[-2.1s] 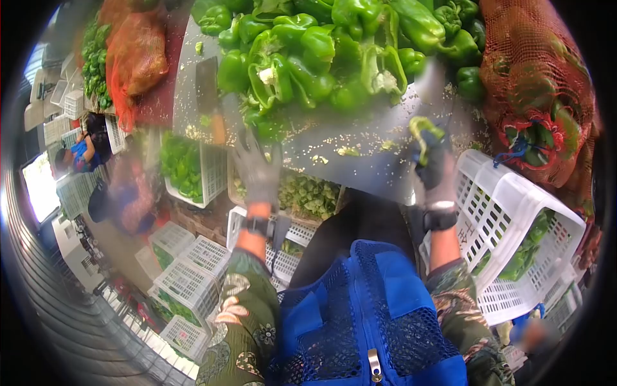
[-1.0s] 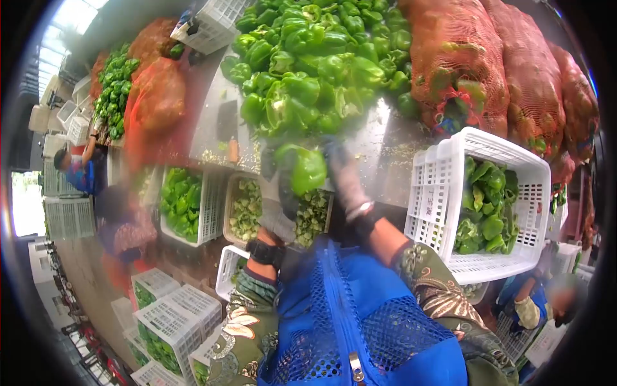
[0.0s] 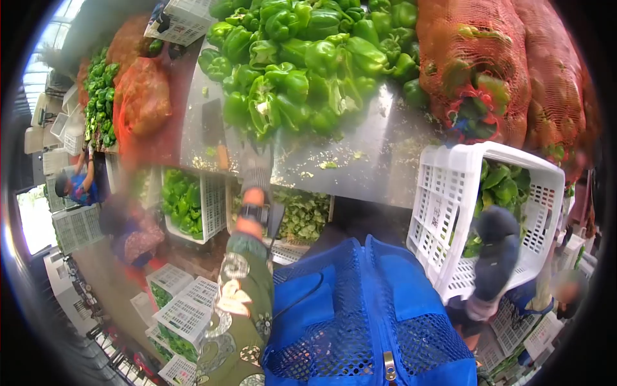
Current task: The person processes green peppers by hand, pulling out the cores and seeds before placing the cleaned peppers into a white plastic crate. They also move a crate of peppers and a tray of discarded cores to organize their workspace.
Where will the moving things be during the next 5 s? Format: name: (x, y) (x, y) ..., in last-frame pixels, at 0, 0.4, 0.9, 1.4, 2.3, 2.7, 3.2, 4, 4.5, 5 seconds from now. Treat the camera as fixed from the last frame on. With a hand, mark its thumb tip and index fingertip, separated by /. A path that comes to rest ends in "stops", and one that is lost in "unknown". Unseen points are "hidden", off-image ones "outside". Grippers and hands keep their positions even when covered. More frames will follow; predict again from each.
split green pepper: hidden hidden (259, 98) (319, 150) (349, 196) (351, 209) (362, 193) (343, 186) (364, 185) (395, 146)
left hand: (269, 145)/(246, 136) (271, 137)/(261, 132) (251, 108)/(254, 107) (314, 152)/(319, 113) (336, 183)/(329, 155) (337, 202)/(351, 156) (349, 180)/(342, 154) (343, 190)/(341, 174) (263, 214)/(258, 197) (297, 179)/(297, 166)
right hand: (515, 239)/(499, 211) (367, 138)/(360, 135) (256, 117)/(261, 92) (337, 158)/(331, 120) (349, 195)/(353, 170) (348, 187)/(347, 167) (365, 163)/(367, 153) (336, 185)/(328, 171) (355, 156)/(353, 148) (409, 101)/(391, 85)

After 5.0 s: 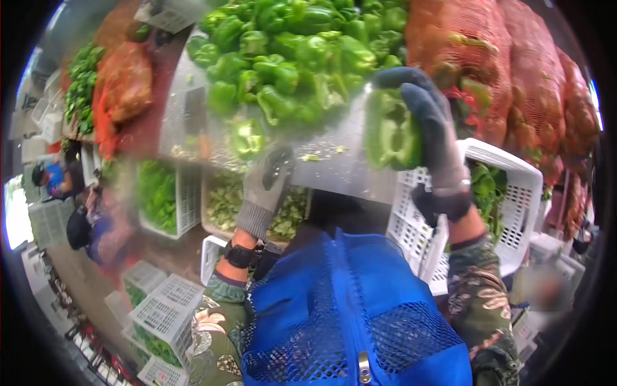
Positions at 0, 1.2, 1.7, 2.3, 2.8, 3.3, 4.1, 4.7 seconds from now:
split green pepper: (392, 130) (392, 151) (394, 160) (484, 201) hidden hidden hidden hidden
green pepper half with white core: (247, 138) (247, 138) (247, 138) (247, 138) (244, 129) (308, 137) (319, 159) (325, 155)
left hand: (286, 165)/(286, 153) (390, 153)/(376, 129) (380, 176)/(381, 146) (245, 219)/(242, 198) (271, 146)/(252, 133) (308, 163)/(308, 143) (314, 149)/(302, 132) (317, 168)/(315, 142)
right hand: (408, 89)/(392, 74) (406, 126)/(379, 113) (415, 127)/(382, 118) (523, 183)/(505, 159) (396, 165)/(381, 158) (319, 140)/(305, 122) (325, 148)/(315, 129) (351, 147)/(311, 130)

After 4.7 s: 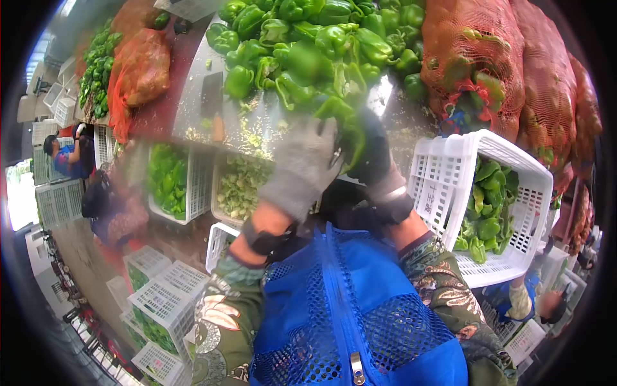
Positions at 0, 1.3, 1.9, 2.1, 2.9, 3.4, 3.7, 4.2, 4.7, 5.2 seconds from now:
green pepper half with white core: (342, 130) (474, 213) hidden hidden hidden hidden hidden hidden hidden hidden
white crate of green and red pepper scraps: (221, 246) (221, 246) (221, 246) (221, 246) (254, 262) (251, 258) (230, 257) stops
left hand: (333, 143)/(333, 117) (233, 240)/(230, 237) (298, 311)/(299, 311) (302, 318)/(302, 318) (269, 296)/(263, 299) (254, 294)/(253, 297) (249, 295)/(243, 295) (257, 268)/(252, 265) (243, 230)/(241, 231) (241, 221)/(241, 222)
right hand: (369, 117)/(330, 102) (524, 206)/(529, 184) (299, 233)/(290, 225) (305, 243)/(299, 236) (295, 262)/(299, 263) (287, 260)/(288, 256) (257, 250)/(258, 244) (273, 247)/(274, 246) (319, 212)/(321, 206) (321, 195)/(318, 197)

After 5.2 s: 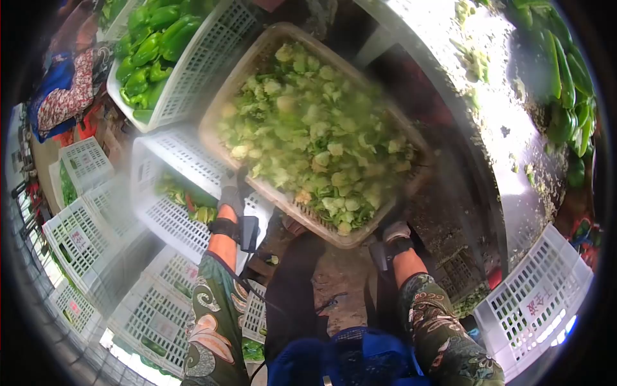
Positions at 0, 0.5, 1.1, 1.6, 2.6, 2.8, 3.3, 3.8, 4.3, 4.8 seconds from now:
tan tray of pepper cores: (313, 135) (314, 113) hidden hidden hidden hidden hidden hidden hidden hidden
left hand: (244, 167)/(241, 167) (208, 129)/(205, 130) (276, 250)/(272, 237) unknown
right hand: (400, 195)/(387, 191) (349, 183)/(356, 167) (442, 226)/(426, 212) unknown

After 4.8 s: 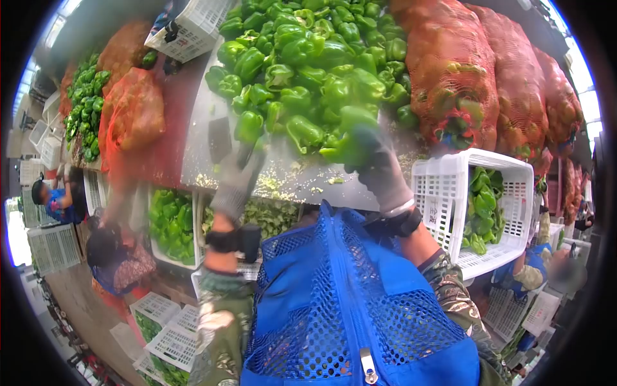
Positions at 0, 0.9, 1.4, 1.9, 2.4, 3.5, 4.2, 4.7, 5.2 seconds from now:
large split green pepper: (349, 135) (354, 145) (369, 127) (375, 121) (368, 141) (380, 157) (347, 167) (439, 143) hidden
left hand: (259, 152)/(260, 150) (326, 164)/(348, 131) (352, 142)/(352, 148) (368, 145)/(351, 121) (371, 131)/(368, 120) (263, 180)/(262, 158) (332, 164)/(334, 158) (300, 151)/(297, 129) (300, 127)/(301, 112)
right hand: (366, 130)/(351, 117) (359, 145)/(360, 119) (369, 123)/(374, 109) (393, 99)/(387, 93) (379, 116)/(371, 115) (398, 107)/(355, 119) (343, 137)/(345, 138) (435, 130)/(443, 122) (386, 155)/(385, 147)

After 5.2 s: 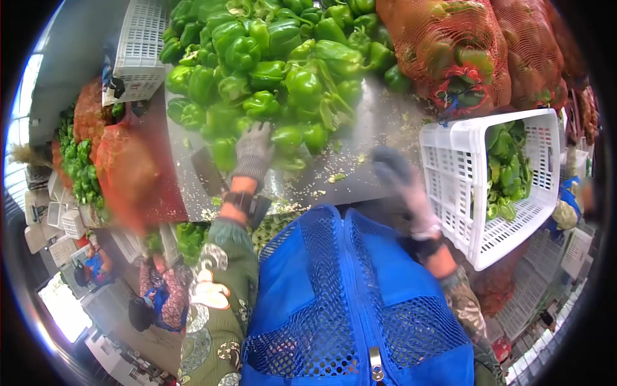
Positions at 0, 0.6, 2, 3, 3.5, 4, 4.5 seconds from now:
green pepper half: (287, 140) (289, 170) (354, 163) (349, 140) (384, 108) (481, 92) hidden
green pepper half with stem: (246, 135) (246, 135) (280, 151) (285, 158) stops
left hand: (272, 144)/(267, 127) (268, 184)/(253, 168) (281, 171)/(276, 165) (358, 165)/(352, 144) (260, 214)/(256, 200) (302, 188)/(300, 173) (283, 161)/(277, 139)
right hand: (375, 168)/(373, 151) (291, 146)/(284, 133) (358, 161)/(348, 148) (362, 143)/(342, 143) (384, 122)/(394, 96) (474, 103)/(493, 86) (512, 166)/(518, 136)

